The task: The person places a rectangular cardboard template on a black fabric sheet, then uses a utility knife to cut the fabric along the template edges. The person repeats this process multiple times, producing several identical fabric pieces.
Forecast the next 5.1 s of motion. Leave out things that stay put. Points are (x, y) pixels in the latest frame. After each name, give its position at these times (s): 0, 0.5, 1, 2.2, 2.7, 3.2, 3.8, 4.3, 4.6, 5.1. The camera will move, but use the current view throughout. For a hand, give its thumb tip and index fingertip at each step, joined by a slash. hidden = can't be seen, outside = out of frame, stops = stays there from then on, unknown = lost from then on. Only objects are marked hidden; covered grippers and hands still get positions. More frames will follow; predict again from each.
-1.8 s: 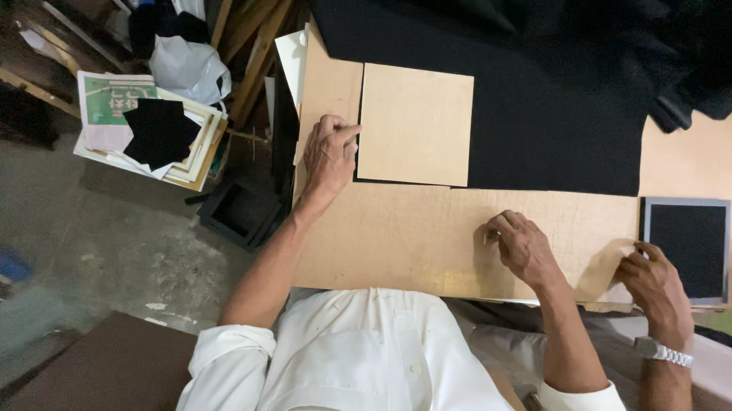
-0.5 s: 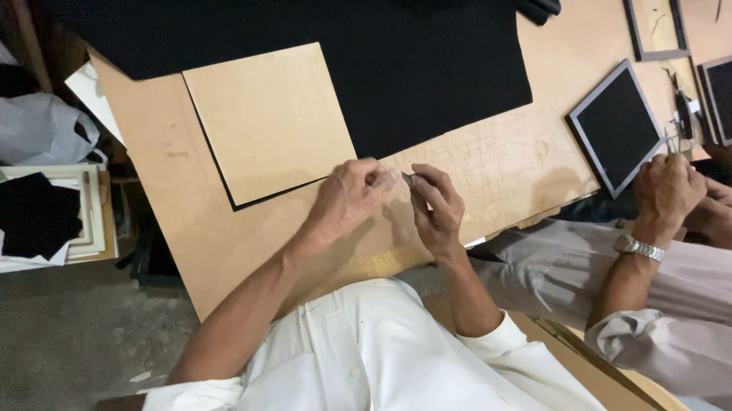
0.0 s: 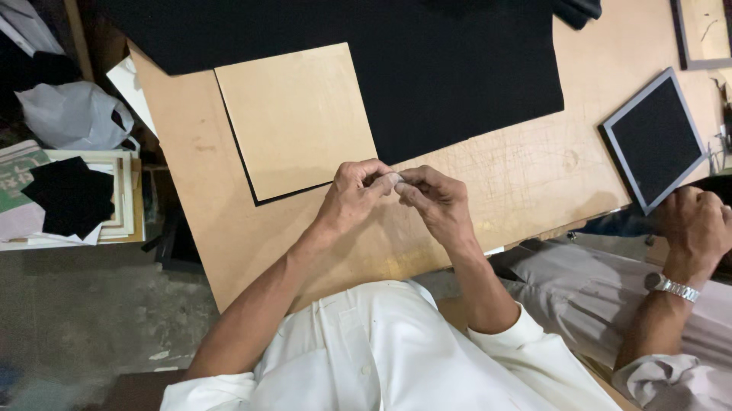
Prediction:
small metal knife blade: (397, 179) (314, 44) (215, 56) (268, 53) (350, 42) (355, 40) (354, 42) (368, 94) (391, 192) (411, 198)
left hand: (393, 177)/(392, 183) (352, 148)/(294, 65) (351, 150)/(301, 71) (353, 150)/(299, 69) (355, 153)/(303, 73) (356, 159)/(323, 66) (357, 160)/(339, 69) (357, 160)/(340, 69) (357, 161)/(339, 68) (290, 156)/(234, 137)
right hand: (402, 188)/(402, 174) (319, 60)/(314, 48) (239, 56)/(225, 49) (285, 52)/(288, 51) (374, 39)/(375, 40) (363, 43)/(361, 39) (362, 49)/(363, 44) (373, 104)/(376, 105) (397, 201)/(397, 197) (386, 177)/(395, 147)

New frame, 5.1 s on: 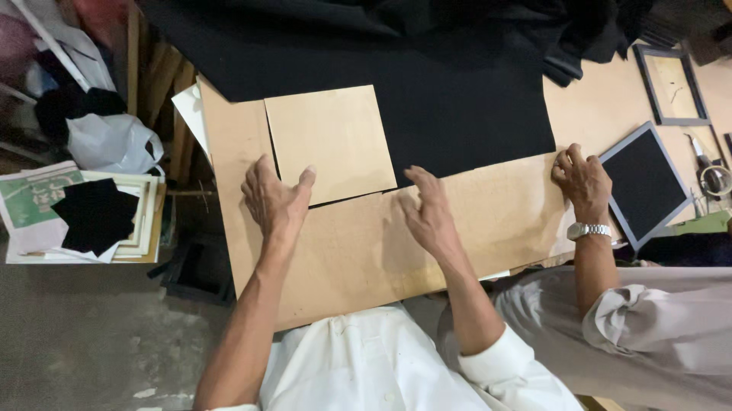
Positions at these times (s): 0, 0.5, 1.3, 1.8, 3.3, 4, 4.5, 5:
tan cardboard template: (329, 145) (328, 178) (446, 216) (393, 233) (393, 231) (393, 231) (393, 231) (390, 242)
small metal knife blade: (422, 218) (438, 223) stops
left hand: (317, 175)/(269, 156) (286, 196)/(285, 196) (287, 204)/(279, 199) (314, 215)/(308, 209) (342, 155)/(332, 144) (366, 171)/(359, 164) (320, 156)/(309, 154) (349, 203)/(332, 188)
right hand: (401, 196)/(410, 171) (379, 205)/(382, 194) (493, 254)/(498, 236) (444, 252)/(444, 238) (527, 41)/(538, 33) (457, 205)/(459, 196) (437, 231)/(456, 208) (441, 243)/(444, 225)

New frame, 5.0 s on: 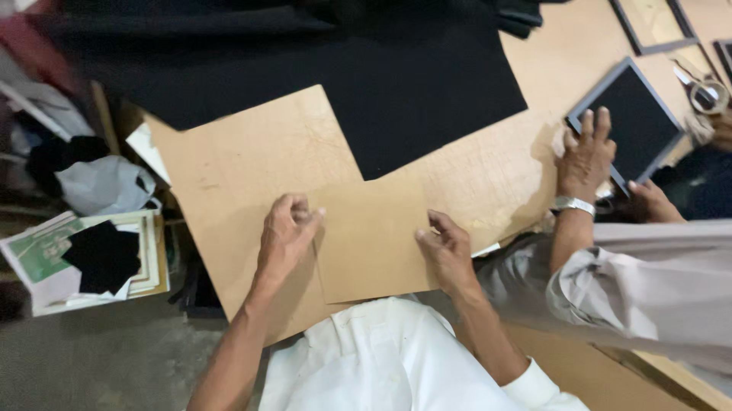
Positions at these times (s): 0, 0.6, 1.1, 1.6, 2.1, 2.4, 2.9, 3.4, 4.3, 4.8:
tan cardboard template: (375, 237) (438, 230) (463, 254) (402, 148) (337, 115) (334, 122) (335, 125) (333, 128) stops
left hand: (319, 211)/(300, 199) (127, 39)/outside (13, 16)/outside (213, 96)/(223, 94) (284, 156)/(281, 137) (284, 157)/(280, 141) (286, 165)/(283, 143) (285, 167)/(286, 154) (287, 171)/(288, 156) (279, 167)/(281, 152)
right hand: (420, 232)/(422, 213) (479, 234)/(478, 219) (498, 267)/(499, 251) (447, 146)/(449, 130) (376, 97)/(374, 84) (378, 125)/(385, 98) (380, 132)/(383, 110) (385, 130)/(385, 110) (392, 128)/(387, 110) (384, 133)/(380, 109)

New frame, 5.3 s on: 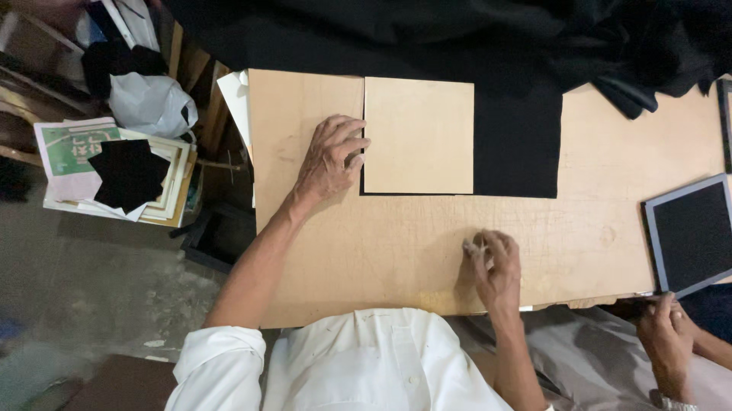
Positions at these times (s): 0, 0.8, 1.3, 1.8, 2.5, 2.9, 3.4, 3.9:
small metal knife blade: (472, 247) (473, 248) (476, 244) (480, 129) (367, 70) (367, 72) (367, 74) (460, 84)
left hand: (360, 159)/(365, 144) (359, 158)/(365, 144) (421, 158)/(413, 132) (454, 176)/(428, 104) (450, 176)/(429, 98) (450, 178)/(430, 101) stops
right hand: (474, 248)/(480, 233) (477, 256)/(477, 245) (474, 251)/(475, 246) (481, 143)/(481, 132) (385, 73)/(373, 67) (383, 76)/(374, 71) (385, 79)/(379, 76) (477, 89)/(470, 87)

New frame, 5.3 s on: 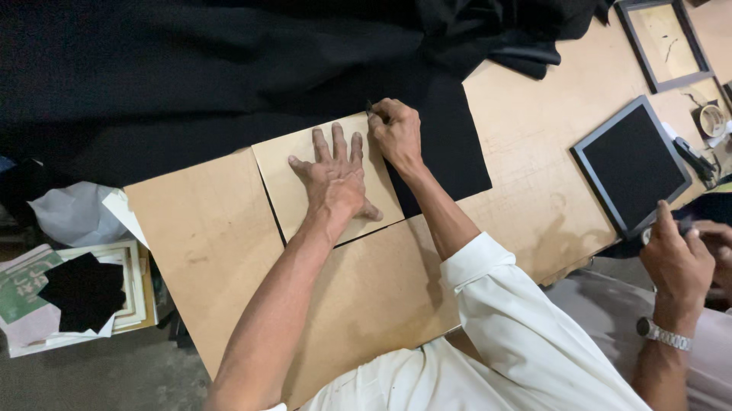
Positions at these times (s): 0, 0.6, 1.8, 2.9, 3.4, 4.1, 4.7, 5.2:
tan cardboard template: (328, 185) (328, 185) (328, 185) (398, 284) (397, 284) (371, 300) stops
small metal knife blade: (369, 108) (370, 112) (429, 255) hidden hidden hidden (429, 253) (438, 249)
black fabric square: hidden hidden hidden (327, 182) (309, 207) (310, 218) (311, 206) (316, 198)
left hand: (381, 220)/(357, 135) (381, 222)/(355, 133) (340, 211)/(295, 184) (295, 230)/(286, 235) (267, 256)/(254, 252) (262, 234)/(253, 209) (278, 219)/(267, 223) (268, 169)/(236, 133)
right hand: (374, 116)/(374, 107) (375, 114)/(372, 110) (427, 228)/(430, 215) (462, 291)/(459, 272) (456, 291)/(453, 281) (446, 280)/(452, 265) (436, 259)/(442, 252) (442, 251)/(448, 246)

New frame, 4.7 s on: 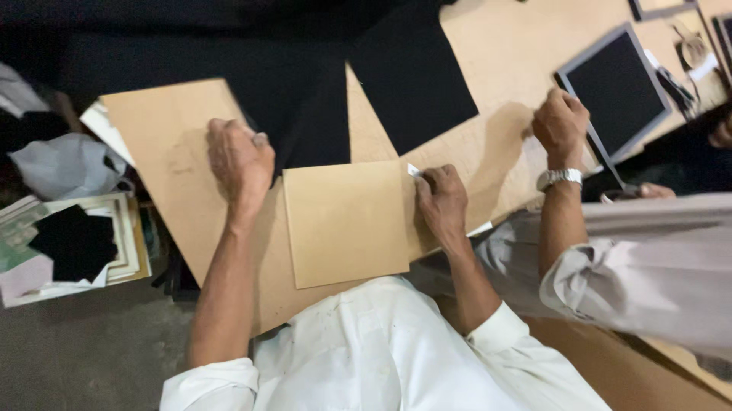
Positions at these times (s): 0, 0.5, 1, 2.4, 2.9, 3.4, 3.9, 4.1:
small metal knife blade: (413, 171) (423, 170) (399, 133) (249, 57) (242, 60) (239, 61) stops
black fabric square: (295, 123) (300, 117) (297, 110) (284, 122) (278, 125) stops
left hand: (262, 136)/(251, 139) (249, 82)/(216, 44) (248, 75)/(234, 35) (251, 74)/(235, 27) stops
right hand: (420, 179)/(426, 174) (427, 176)/(432, 170) (403, 143)/(406, 129) (262, 55)/(266, 56) (256, 53)/(261, 55) (258, 56)/(257, 56) stops

